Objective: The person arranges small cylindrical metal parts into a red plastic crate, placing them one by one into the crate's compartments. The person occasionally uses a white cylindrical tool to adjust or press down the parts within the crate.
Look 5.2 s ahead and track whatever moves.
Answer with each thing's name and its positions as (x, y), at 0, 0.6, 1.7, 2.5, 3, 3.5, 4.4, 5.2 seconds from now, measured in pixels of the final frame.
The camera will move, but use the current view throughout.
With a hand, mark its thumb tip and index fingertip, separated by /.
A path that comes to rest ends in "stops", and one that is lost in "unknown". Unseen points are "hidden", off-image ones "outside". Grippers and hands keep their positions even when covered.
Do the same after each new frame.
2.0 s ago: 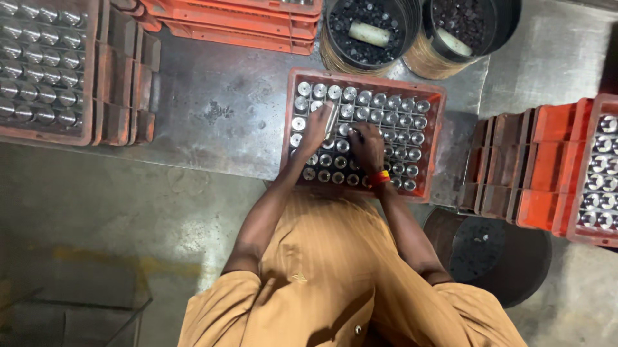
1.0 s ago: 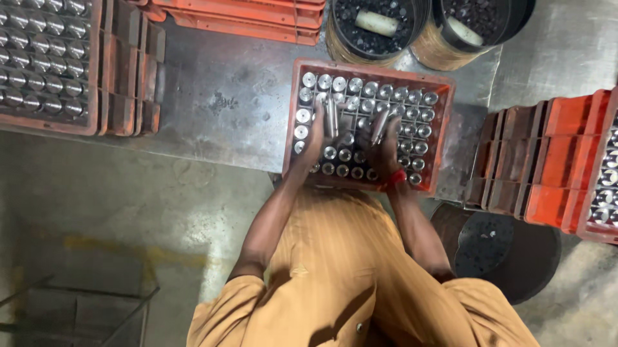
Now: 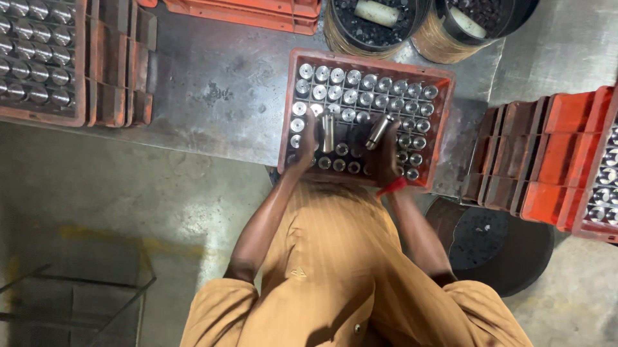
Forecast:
shiny metal cylinder: (379, 132) (346, 133) (346, 133) (346, 133) hidden hidden hidden hidden
shiny metal cylinder: (384, 84) (384, 84) (384, 84) (384, 84) (385, 85) (421, 83) (383, 83) (383, 83)
left hand: (326, 118)/(327, 115) (321, 154)/(324, 135) (326, 162)/(329, 158) (327, 172)/(327, 165) (372, 82)/(364, 65) (361, 60)/(359, 58) (369, 97)/(362, 86) (361, 118)/(354, 106)
right hand: (374, 127)/(375, 118) (346, 154)/(342, 143) (338, 167)/(336, 159) (347, 174)/(345, 161) (375, 78)/(384, 70) (429, 67)/(428, 57) (386, 97)/(394, 89) (369, 117)/(375, 110)

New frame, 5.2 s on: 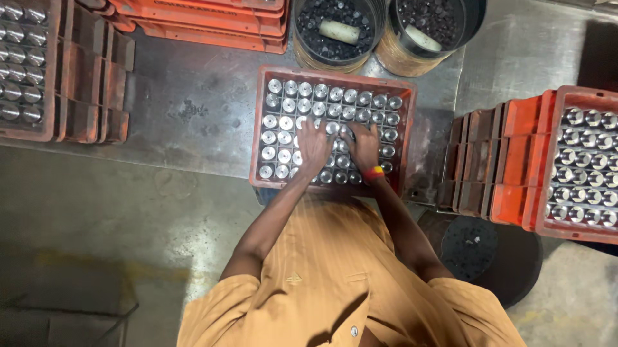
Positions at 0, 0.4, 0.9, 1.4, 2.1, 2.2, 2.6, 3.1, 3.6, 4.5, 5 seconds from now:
shiny metal cylinder: (347, 131) (376, 131) (347, 129) (347, 129) (347, 129) (347, 129) (347, 129) (347, 129) (347, 129) hidden hidden
shiny metal cylinder: hidden (344, 146) (344, 146) (375, 144) (345, 146) (345, 146) (345, 146) (345, 146) (345, 146) hidden hidden
shiny metal cylinder: hidden hidden (342, 161) (342, 161) (342, 162) (342, 161) (365, 159) (343, 161) (343, 161) hidden hidden
shiny metal cylinder: hidden hidden hidden hidden (341, 177) (341, 177) (341, 177) (341, 177) (363, 176) (339, 178) (339, 178)
shiny metal cylinder: hidden hidden hidden hidden hidden hidden hidden (380, 101) (380, 101) (379, 102) (405, 102)
left hand: (334, 131)/(327, 119) (329, 111)/(330, 111) (327, 143)/(332, 129) (327, 132)/(321, 127) (326, 168)/(324, 155) (328, 166)/(325, 155) (326, 151)/(324, 150) (319, 178)/(331, 167) (329, 166)/(326, 160) (362, 108)/(359, 94) (363, 87)/(355, 83)
right hand: (340, 128)/(345, 121) (387, 121)/(379, 116) (349, 141)/(350, 134) (377, 139)/(372, 135) (341, 167)/(341, 159) (343, 165)/(343, 158) (366, 157)/(363, 154) (345, 178)/(344, 170) (371, 170)/(369, 160) (375, 106)/(378, 95) (421, 88)/(418, 79)

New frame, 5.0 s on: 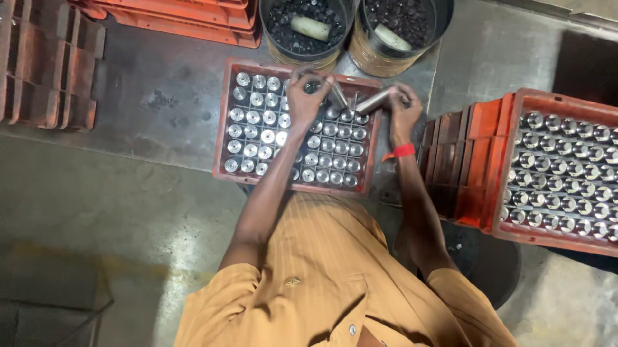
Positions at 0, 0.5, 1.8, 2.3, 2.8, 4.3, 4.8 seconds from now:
shiny metal cylinder: (374, 100) (350, 97) stops
shiny metal cylinder: hidden hidden (344, 132) (374, 140) (345, 130) stops
left hand: (332, 84)/(327, 80) (327, 113)/(337, 96) (334, 132)/(327, 125) (325, 119)/(322, 117) (327, 144)/(328, 134) (326, 161)/(318, 154) (325, 174)/(328, 161)
right hand: (387, 87)/(386, 78) (360, 114)/(357, 101) (342, 134)/(343, 126) (379, 127)/(372, 125) (347, 151)/(347, 139) (359, 164)/(360, 155) (343, 177)/(345, 165)

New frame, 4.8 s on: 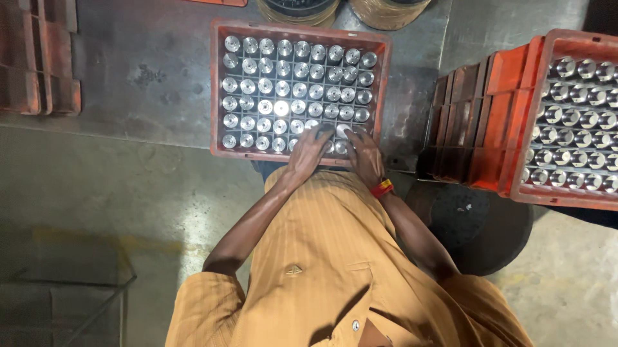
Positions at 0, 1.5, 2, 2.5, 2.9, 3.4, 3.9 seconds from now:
left hand: (330, 144)/(331, 129) (348, 131)/(359, 122) (360, 131)/(357, 121) (357, 129)/(357, 120) (358, 113)/(361, 105) (357, 107)/(354, 103) (371, 101)/(364, 87)
right hand: (349, 146)/(350, 132) (359, 154)/(354, 145) (370, 151)/(367, 146) (361, 160)/(363, 146) (360, 152)/(363, 141) (359, 143)/(363, 137) (356, 116)/(366, 104)

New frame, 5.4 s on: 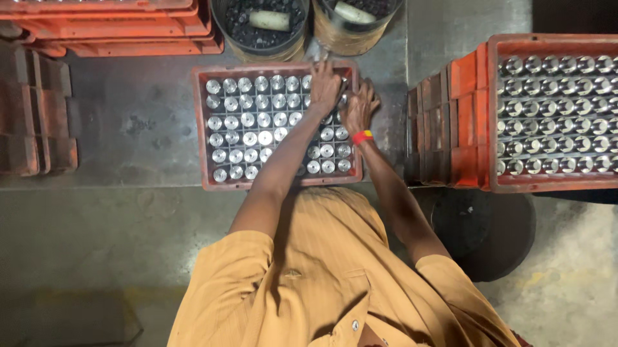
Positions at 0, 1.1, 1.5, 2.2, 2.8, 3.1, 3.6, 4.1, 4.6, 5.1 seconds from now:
left hand: (347, 76)/(337, 77) (258, 110)/(250, 102) (208, 117)/(193, 121) (199, 128)/(192, 135) (197, 128)/(193, 137) (197, 127)/(192, 136) (198, 126)/(193, 134) (198, 123)/(194, 131) (196, 120)/(193, 130) (194, 119)/(191, 128)
right hand: (339, 100)/(342, 86) (353, 109)/(366, 92) (368, 6)/outside outside outside outside outside outside outside outside

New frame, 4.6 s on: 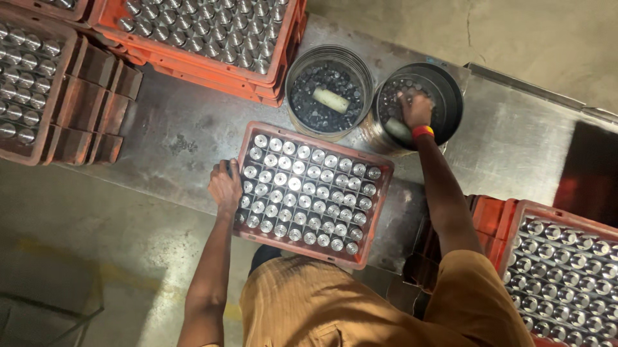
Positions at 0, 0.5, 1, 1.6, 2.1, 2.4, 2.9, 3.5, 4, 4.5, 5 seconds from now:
handful of small dark caps: (408, 97) (425, 100) (421, 125) (266, 204) (252, 208) (229, 209) (246, 214) (242, 213) (239, 212) (249, 218) (239, 208)
left hand: (234, 157)/(228, 163) (233, 156)/(227, 161) (238, 155)/(234, 157) (264, 190)/(272, 192) (246, 194)/(255, 197) (224, 197)/(233, 197) (237, 198)/(249, 202) (239, 194)/(247, 199) (233, 193)/(240, 204) (253, 197)/(254, 213) (237, 189)/(246, 196)
right hand: (394, 85)/(402, 86) (409, 91)/(417, 90) (433, 105)/(424, 105) (269, 188)/(268, 188) (255, 194)/(256, 186) (257, 217)/(258, 209) (256, 209)/(257, 201) (264, 199)/(268, 196) (257, 204)/(261, 201) (254, 203)/(252, 194) (258, 182)/(263, 179)

